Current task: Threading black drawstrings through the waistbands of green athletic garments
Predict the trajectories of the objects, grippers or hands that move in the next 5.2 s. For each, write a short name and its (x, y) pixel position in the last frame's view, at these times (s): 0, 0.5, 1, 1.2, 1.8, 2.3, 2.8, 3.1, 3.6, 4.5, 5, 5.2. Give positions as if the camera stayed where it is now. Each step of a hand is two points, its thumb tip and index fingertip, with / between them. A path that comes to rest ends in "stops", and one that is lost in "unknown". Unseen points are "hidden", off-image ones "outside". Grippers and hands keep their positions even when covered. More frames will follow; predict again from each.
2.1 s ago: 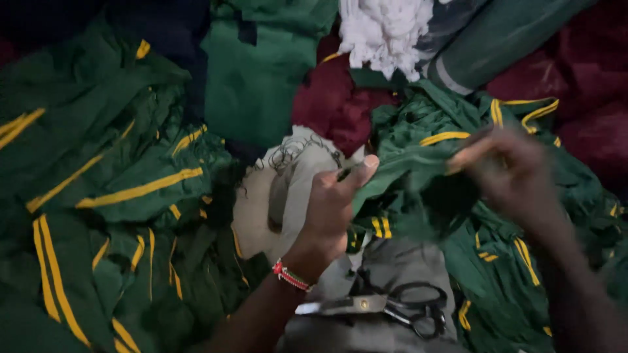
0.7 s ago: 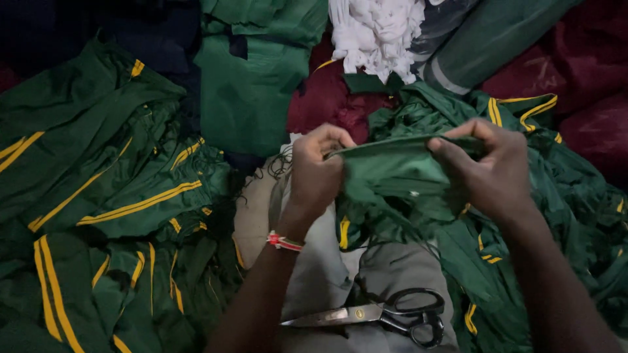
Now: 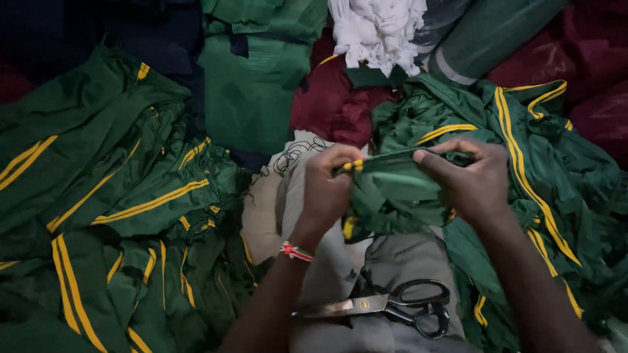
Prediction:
green athletic garment with yellow stripes: (397, 191) (404, 208) (404, 204) (342, 172) (397, 175) (419, 169) (401, 183) (397, 192) (408, 193) (394, 194) (390, 198) (388, 195)
black drawstring cord: (294, 155) (294, 155) (294, 155) (416, 234) (298, 155) stops
left hand: (360, 176)/(371, 155) (403, 174)/(405, 178) (393, 168)/(385, 184) (304, 172)/(315, 144) (330, 155)/(341, 174) (410, 128)/(407, 135) (365, 159)/(372, 152) (385, 160)/(389, 157) (388, 164)/(387, 164) (387, 166)/(392, 159) (377, 175)/(382, 166) (385, 168)/(387, 153)
right hand: (419, 152)/(431, 149) (412, 158)/(422, 173) (444, 167)/(443, 175) (529, 136)/(534, 139) (470, 150)/(471, 141) (440, 114)/(455, 106) (448, 139)/(454, 148) (415, 143)/(411, 144) (441, 145)/(440, 150) (386, 174)/(391, 140) (402, 162)/(409, 160) (379, 171)/(384, 160)

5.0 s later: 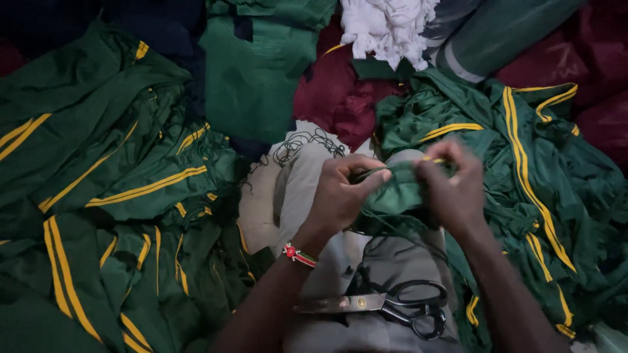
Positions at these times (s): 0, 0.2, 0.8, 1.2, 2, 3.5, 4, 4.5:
green athletic garment with yellow stripes: (397, 196) (396, 193) (393, 208) (404, 203) (403, 177) (419, 199) (421, 204) (421, 176)
long metal threading needle: hidden hidden hidden hidden hidden (411, 166) (419, 171) (410, 139)
left hand: (385, 172)/(392, 163) (394, 166)/(397, 150) (384, 174)/(389, 174) (398, 158)/(382, 184) (353, 149)/(357, 158) (399, 178)/(414, 164) (412, 171)/(415, 171) (411, 150)/(397, 117)
right hand: (412, 160)/(418, 158) (387, 168)/(392, 157) (403, 166)/(402, 172) (470, 141)/(407, 158) (507, 165)/(506, 157) (440, 168)/(447, 168) (444, 178)/(455, 181) (434, 156)/(435, 161)

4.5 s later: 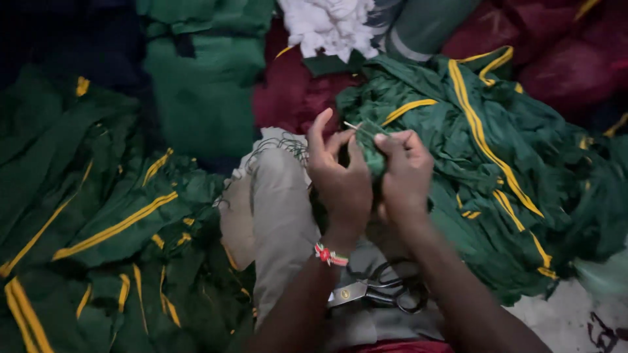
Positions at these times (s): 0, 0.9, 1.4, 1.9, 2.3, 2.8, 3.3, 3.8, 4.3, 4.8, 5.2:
green athletic garment with yellow stripes: (373, 162) (367, 165) (343, 188) (307, 198) (366, 197) (362, 185) (330, 168) (366, 171) (392, 177) (361, 156) (361, 156)
black-handled tailor's scissors: (355, 292) (355, 292) (355, 292) (355, 292) (355, 292) (355, 292) (355, 292) (355, 292) (355, 292) (349, 291) (335, 290)
long metal threading needle: (357, 128) (405, 122) (440, 100) (418, 118) (397, 134) (426, 115) (376, 74) hidden hidden hidden hidden
black drawstring cord: (277, 149) (268, 155) (274, 150) (293, 151) (259, 161) (228, 189) (230, 187) (231, 185) (252, 210) (282, 229) (263, 205)
left hand: (357, 138)/(336, 110) (349, 154)/(345, 149) (329, 157)/(328, 177) (256, 156)/(274, 165) (322, 158)/(327, 132) (297, 144)/(300, 150) (285, 119)/(281, 123) (192, 139)/(197, 145) (219, 140)/(223, 151) (280, 171)/(292, 175) (223, 216)/(232, 226)
right hand: (382, 140)/(385, 145) (393, 114)/(366, 125) (454, 82)/(457, 92) (470, 113)/(470, 125) (382, 172)/(403, 162) (405, 159)/(428, 145) (339, 143)/(351, 108) (484, 195)/(490, 180) (562, 164)/(557, 186) (402, 298)/(391, 276) (385, 308)/(372, 284)

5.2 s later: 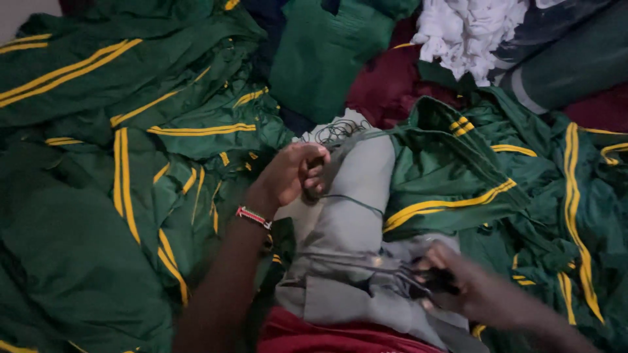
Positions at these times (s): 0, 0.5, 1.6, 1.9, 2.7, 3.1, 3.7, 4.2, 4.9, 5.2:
green athletic garment with yellow stripes: (451, 176) (451, 176) (451, 176) (457, 168) outside outside (200, 7) stops
black-handled tailor's scissors: (386, 265) (358, 193) (392, 276) stops
long metal threading needle: hidden hidden hidden hidden hidden hidden (524, 144) (489, 163) (438, 191) (440, 192)
black drawstring cord: (339, 167) (316, 137) (369, 114) (351, 130) (368, 135) (384, 127) (392, 127) (414, 136) (409, 117) (408, 119)
left hand: (324, 150)/(325, 164) (305, 150)/(310, 165) (525, 188)/(543, 174) (459, 170)/(472, 110) outside outside (468, 190)/(469, 180) (431, 165)/(428, 162) (459, 150)/(461, 137) (461, 151)/(461, 140)
right hand: (425, 305)/(423, 278) (379, 229)/(398, 211) (506, 193)/(508, 193) (579, 232)/(567, 235) (597, 210)/(556, 231) (552, 161)/(566, 182) (490, 136)/(485, 159) (499, 148)/(502, 154) (471, 152)/(474, 145) (468, 160)/(469, 155)

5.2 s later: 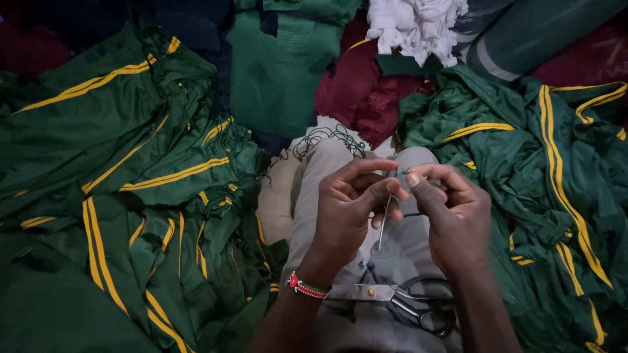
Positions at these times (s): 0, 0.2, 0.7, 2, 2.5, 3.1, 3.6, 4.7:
green athletic garment with yellow stripes: hidden hidden hidden hidden hidden (516, 260) (535, 240) (376, 104)
long metal threading needle: (385, 224) (387, 224) (386, 228) hidden (458, 226) (570, 231) (605, 205) hidden
black drawstring cord: (343, 152) (343, 152) (343, 154) (369, 150) (383, 144) (366, 150) (369, 142) (370, 194)
left hand: (395, 179)/(396, 166) (397, 180)/(399, 168) (403, 183)/(406, 169) (389, 191)/(394, 189) (464, 214)/(460, 188) (428, 220)/(408, 221) (418, 208)/(398, 216) (375, 30)/(361, 1)
right hand: (413, 179)/(413, 173) (410, 180)/(409, 174) (405, 180)/(398, 186) (591, 200)/(618, 185) (465, 217)/(460, 229) (528, 229)/(540, 232) (559, 214)/(593, 220) (413, 153)/(426, 141)

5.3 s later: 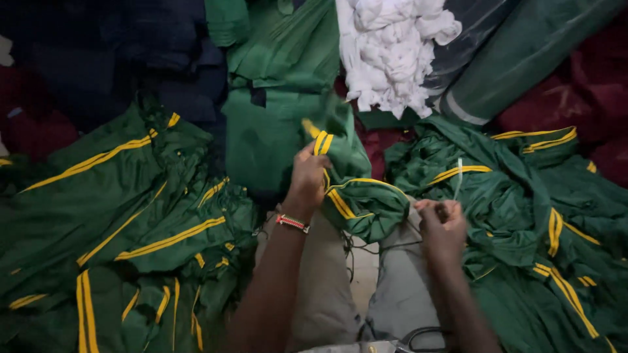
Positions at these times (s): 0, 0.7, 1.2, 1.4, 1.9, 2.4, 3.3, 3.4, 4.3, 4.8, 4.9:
green athletic garment with yellow stripes: (355, 191) (348, 74) (372, 224) (381, 223) (384, 229) (404, 240) (398, 261) (393, 268) (395, 260) (395, 296) (397, 293)
long metal threading needle: (459, 178) (445, 185) (424, 176) (468, 164) (483, 163) (500, 162) (464, 173) (456, 159) (412, 221) (423, 235) (420, 238)
black drawstring cord: (358, 250) (354, 236) (287, 212) (290, 209) (298, 202) (300, 199) (314, 195) (317, 195) (306, 208) (306, 222) (307, 218)
left hand: (334, 166)/(332, 142) (352, 101)/(361, 91) (355, 223)/(344, 180) (331, 190)/(340, 178) (387, 192)/(391, 178) (353, 219)/(392, 204) (361, 240)/(389, 228) (387, 235)/(398, 227) (377, 249)/(422, 193) (404, 278)/(435, 219) (405, 268)/(431, 224)
right hand: (421, 207)/(438, 211) (431, 186)/(401, 191) (398, 231)/(417, 221) (428, 209)/(440, 210) (415, 207)/(423, 200) (464, 208)/(481, 205) (440, 205)/(438, 199) (440, 201)/(439, 193) (434, 218)/(482, 246) (396, 247)/(423, 198) (395, 242)/(389, 214)

